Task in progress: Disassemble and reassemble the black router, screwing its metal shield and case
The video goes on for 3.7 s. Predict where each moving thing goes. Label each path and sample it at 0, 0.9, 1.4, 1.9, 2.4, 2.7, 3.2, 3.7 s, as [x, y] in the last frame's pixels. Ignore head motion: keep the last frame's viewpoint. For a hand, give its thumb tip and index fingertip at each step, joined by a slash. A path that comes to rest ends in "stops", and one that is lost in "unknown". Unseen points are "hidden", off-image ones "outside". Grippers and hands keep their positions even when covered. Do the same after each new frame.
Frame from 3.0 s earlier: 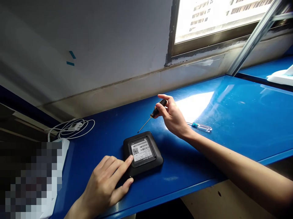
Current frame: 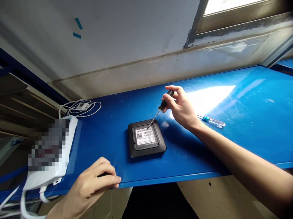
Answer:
black and yellow screwdriver: [163, 105] [164, 104] [164, 103] [166, 102] stops
left hand: [113, 182]/[122, 186] [132, 142]/[135, 144] [131, 141]/[135, 143] [128, 144]/[135, 142] [135, 147]/[141, 145] [129, 150]/[136, 142] [128, 153]/[136, 146] [145, 160]/[142, 123]
right hand: [162, 93]/[165, 89] [164, 92]/[166, 88] [165, 91]/[166, 87] [167, 89]/[169, 85] [169, 87]/[172, 83] [168, 89]/[172, 81] [168, 92]/[170, 80] [172, 87]/[171, 78]

